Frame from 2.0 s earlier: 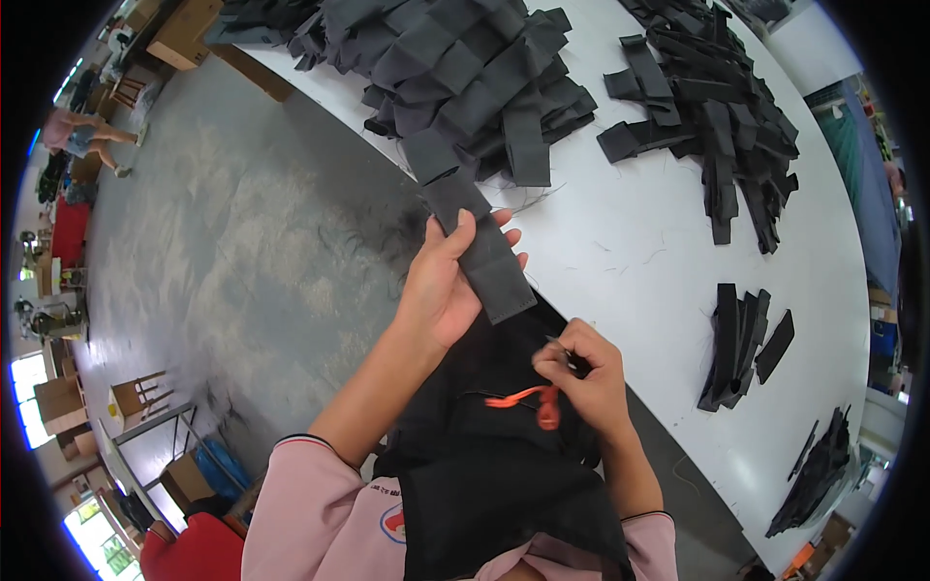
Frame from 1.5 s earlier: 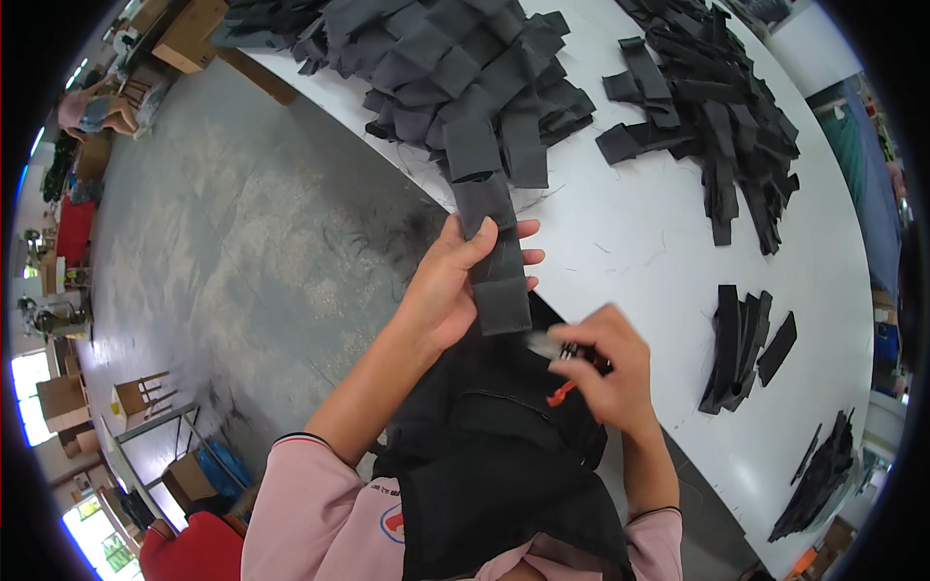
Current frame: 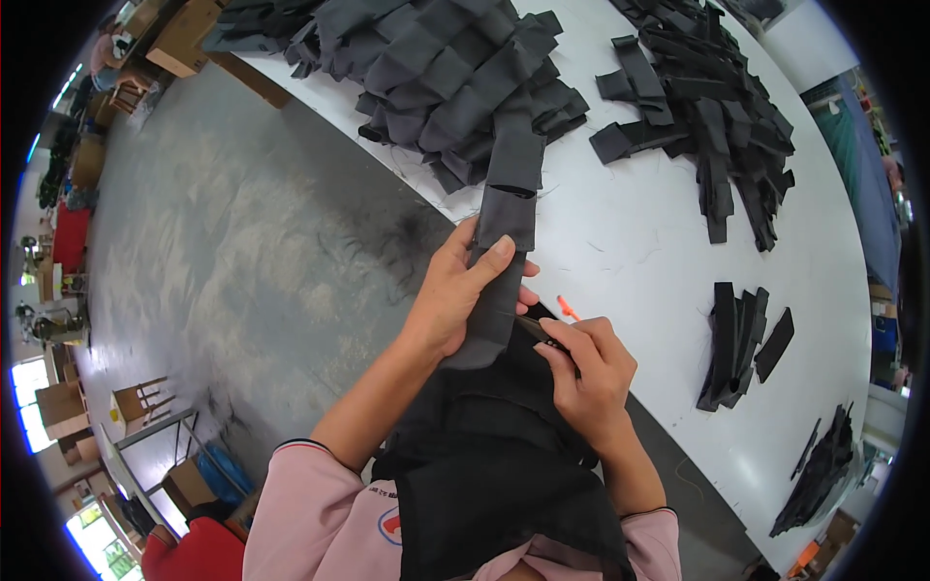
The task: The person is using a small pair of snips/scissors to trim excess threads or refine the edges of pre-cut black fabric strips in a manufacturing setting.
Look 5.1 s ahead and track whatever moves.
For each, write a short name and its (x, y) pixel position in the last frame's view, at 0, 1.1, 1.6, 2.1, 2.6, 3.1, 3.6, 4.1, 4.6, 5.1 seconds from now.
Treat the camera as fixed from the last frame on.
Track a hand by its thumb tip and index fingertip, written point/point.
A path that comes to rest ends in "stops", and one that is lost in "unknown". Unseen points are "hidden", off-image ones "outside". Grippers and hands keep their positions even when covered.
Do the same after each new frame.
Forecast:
small thread snips with orange cord: (545, 336) (542, 318) (589, 267) (575, 348) (576, 357) (573, 352) (553, 342) (556, 329) (557, 298) (581, 295)
dark gray stitched fabric strip: (504, 244) (512, 293) (521, 342) (503, 352) (512, 342) (517, 342) (515, 345) (503, 338) (501, 313) (497, 311)
left hand: (511, 237)/(512, 231) (502, 324)/(510, 264) (527, 356)/(518, 334) (519, 330)/(520, 317) (527, 345)/(520, 318) (529, 350)/(524, 324) (526, 377)/(525, 334) (525, 343)/(500, 327) (499, 271)/(516, 276) (503, 259)/(523, 270)
right hand: (542, 345)/(548, 322) (540, 320)/(537, 284) (561, 274)/(562, 280) (568, 350)/(577, 333) (568, 364)/(581, 344) (565, 357)/(576, 342) (547, 347)/(559, 333) (549, 334)/(560, 319) (534, 298)/(533, 309) (560, 291)/(562, 311)

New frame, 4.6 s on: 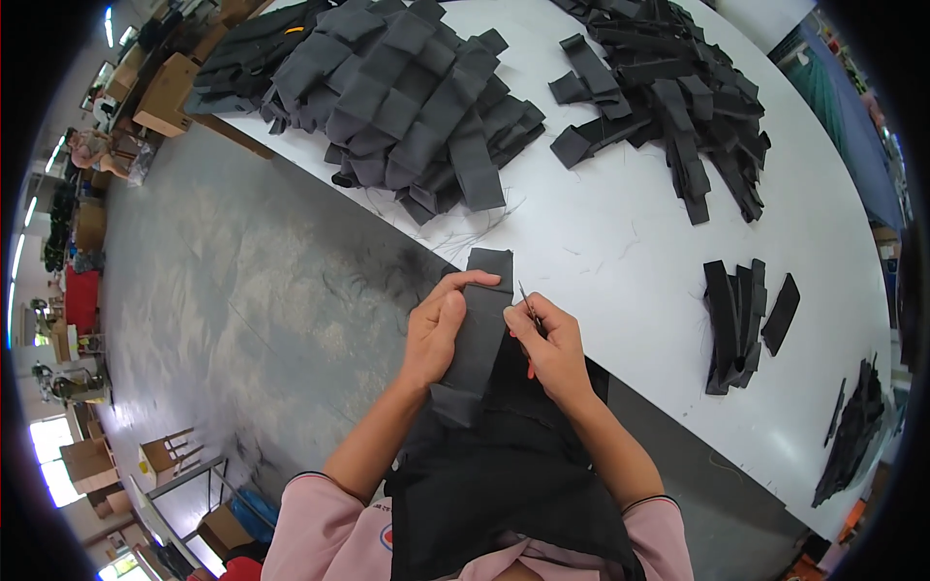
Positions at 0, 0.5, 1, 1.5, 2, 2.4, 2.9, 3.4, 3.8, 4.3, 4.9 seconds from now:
small thread snips with orange cord: (532, 312) (553, 305) (579, 356) (519, 314) (527, 289) (558, 275) (511, 369) (555, 309) (549, 338) (544, 343) (554, 345)
dark gray stitched fabric strip: (477, 334) (474, 333) (457, 325) (473, 337) (469, 309) (505, 286) (499, 278) (508, 309) (506, 321) (497, 311) (475, 296)
left hand: (467, 295)/(488, 298) (469, 284)/(492, 291) (426, 267)/(463, 256) (439, 275)/(476, 264) (443, 299)/(418, 266) (490, 306)/(495, 307) (473, 267)/(487, 278) (506, 324)/(505, 312) (504, 318)/(502, 317) (514, 334)/(494, 327) (507, 331)/(499, 326)
right hand: (509, 315)/(511, 326) (532, 305)/(536, 324) (545, 359)/(528, 351) (495, 317)/(501, 302) (496, 297)/(496, 286) (532, 279)/(530, 252) (513, 354)/(500, 339) (520, 329)/(520, 325) (548, 344)/(558, 325) (541, 347)/(549, 327) (553, 349)/(559, 334)

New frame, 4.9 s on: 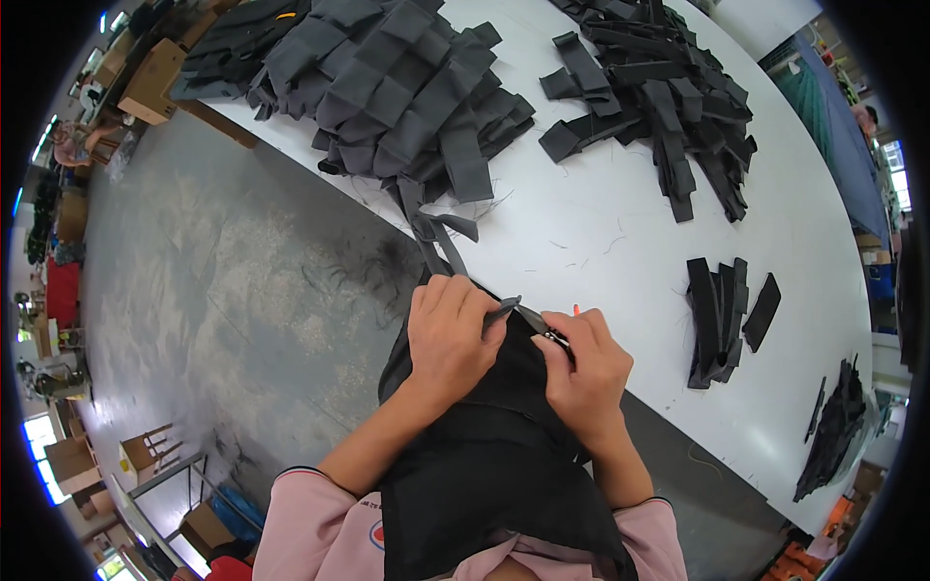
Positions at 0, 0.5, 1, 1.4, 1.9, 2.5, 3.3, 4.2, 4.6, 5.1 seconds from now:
small thread snips with orange cord: (545, 328) (547, 331) (562, 316) (549, 359) (550, 358) (523, 357) (569, 337) (565, 337) (603, 283) (611, 260)
dark gray stitched fabric strip: (465, 279) (507, 321) (495, 317) (493, 311) (490, 312) (497, 324) (478, 297) (503, 309) (426, 79) (340, 45)
left hand: (496, 315)/(489, 309) (511, 300)/(505, 325) (498, 294)/(494, 314) (492, 289)/(491, 306) (488, 292)/(488, 307) (492, 302)/(492, 312) (447, 261)/(462, 276) (456, 292)/(479, 299) (342, 60)/(362, 78) (321, 51)/(344, 44)
right hand: (544, 333)/(550, 317) (527, 327)/(534, 299) (551, 321)/(560, 305) (540, 365)/(553, 343) (546, 362)/(556, 346) (528, 368)/(533, 348) (552, 348)/(567, 329) (541, 324)/(536, 330) (583, 276)/(569, 262) (591, 252)/(580, 247)

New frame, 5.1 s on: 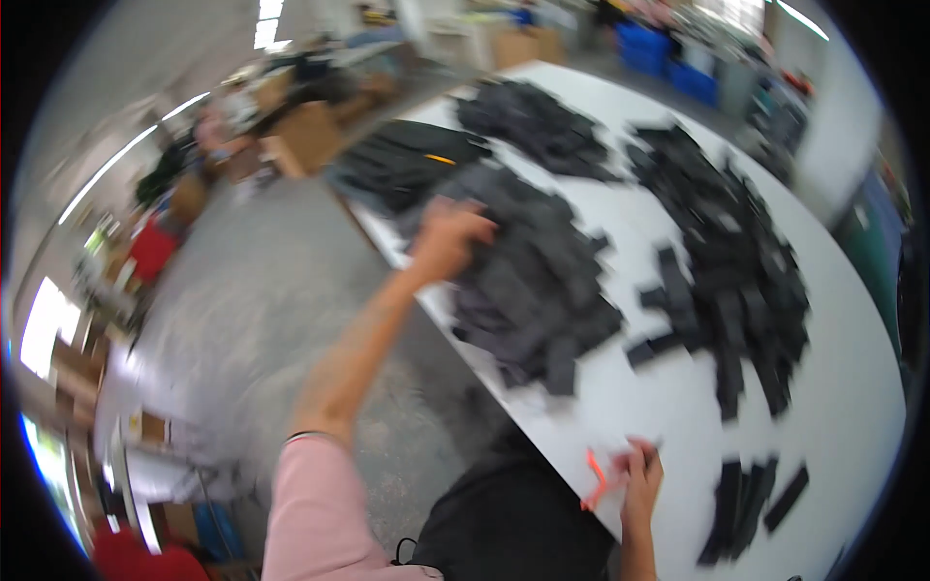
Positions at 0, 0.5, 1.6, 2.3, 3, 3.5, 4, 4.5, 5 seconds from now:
small thread snips with orange cord: (648, 455) (712, 425) hidden (705, 443) (626, 470) (616, 452) (600, 467) (580, 482) (580, 479)
black stitched fabric strip: (724, 511) (724, 511) (723, 476) (663, 453) (586, 449) (578, 449) (557, 482) (546, 480) (544, 482)
left hand: (462, 239)/(481, 241) (536, 271)/(554, 273) (625, 469)/(634, 458) (652, 451)/(652, 466) (580, 453)/(581, 429) (564, 450)/(564, 417) (557, 442)/(560, 461) (553, 433)/(558, 457) unknown
right hand: (633, 447)/(627, 442) (701, 422)/(703, 417) (725, 477)/(736, 472) (692, 429)/(692, 430) (592, 466)/(605, 464) (595, 457)/(610, 446) (578, 489)/(579, 471) (581, 491)/(589, 472) (583, 486)/(589, 470)

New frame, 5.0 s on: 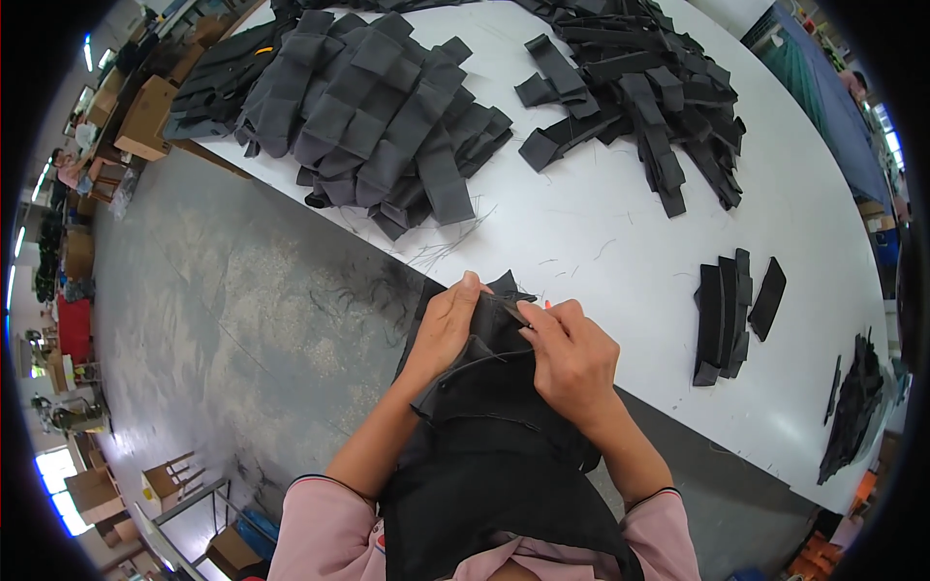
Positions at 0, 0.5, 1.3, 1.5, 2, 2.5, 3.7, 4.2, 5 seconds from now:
small thread snips with orange cord: (523, 318) (518, 323) (519, 331) (519, 326) (525, 322) (508, 308) (500, 331) (527, 314) (527, 345)
black stitched fabric strip: (478, 335) (477, 337) (474, 340) (477, 335) (491, 329) (475, 323) (473, 340) (479, 336) (490, 320)
right hand: (531, 328)/(531, 302) (531, 336)/(527, 309) (529, 344)/(529, 322) (533, 339)/(531, 319) (533, 331)/(520, 314) (495, 312)/(487, 294) (514, 325)/(485, 320) (505, 317)/(502, 310) (511, 332)/(509, 328)

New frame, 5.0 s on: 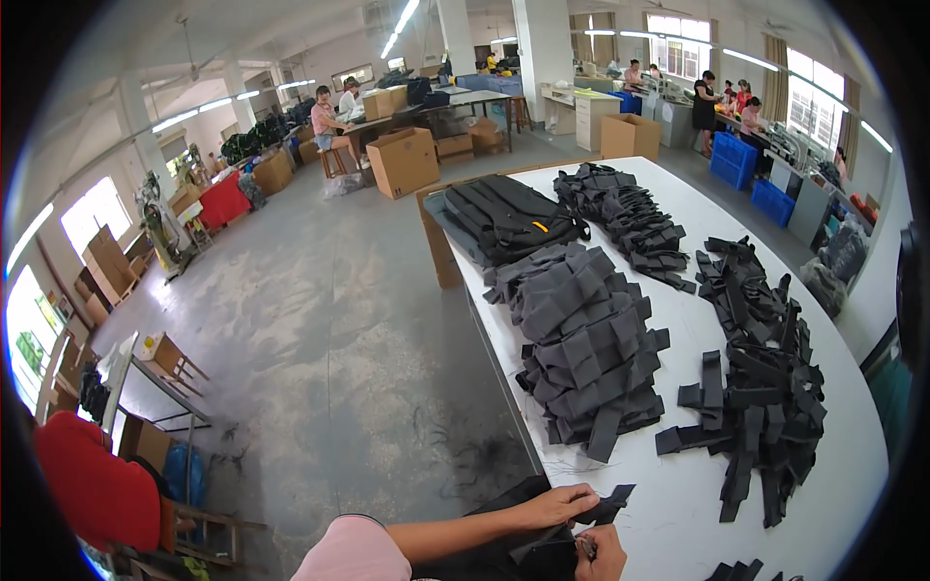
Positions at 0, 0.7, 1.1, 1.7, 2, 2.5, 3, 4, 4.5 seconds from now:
small thread snips with orange cord: (587, 550) (574, 539) (576, 542) (577, 551) (580, 555) (580, 548) (578, 553) (590, 504) (566, 508)
black stitched fabric strip: (574, 526) (575, 514) (573, 512) (577, 514) (578, 515) (572, 517) (570, 523) (540, 501) (534, 508)
left hand: (598, 498)/(596, 508) (576, 508)/(586, 506) (581, 499)/(593, 489) (578, 490)/(593, 487) (583, 492)/(591, 495) (581, 491)/(584, 492) (580, 503)/(580, 507) (565, 460)/(557, 488) (567, 470)/(558, 494)
right hand: (583, 539)/(584, 536) (580, 532)/(577, 530) (577, 533)/(578, 534) (577, 538)/(575, 541) (577, 543)/(573, 543) (576, 535)/(574, 537) (573, 536)/(573, 542) (590, 515)/(599, 494) (576, 521)/(575, 504)

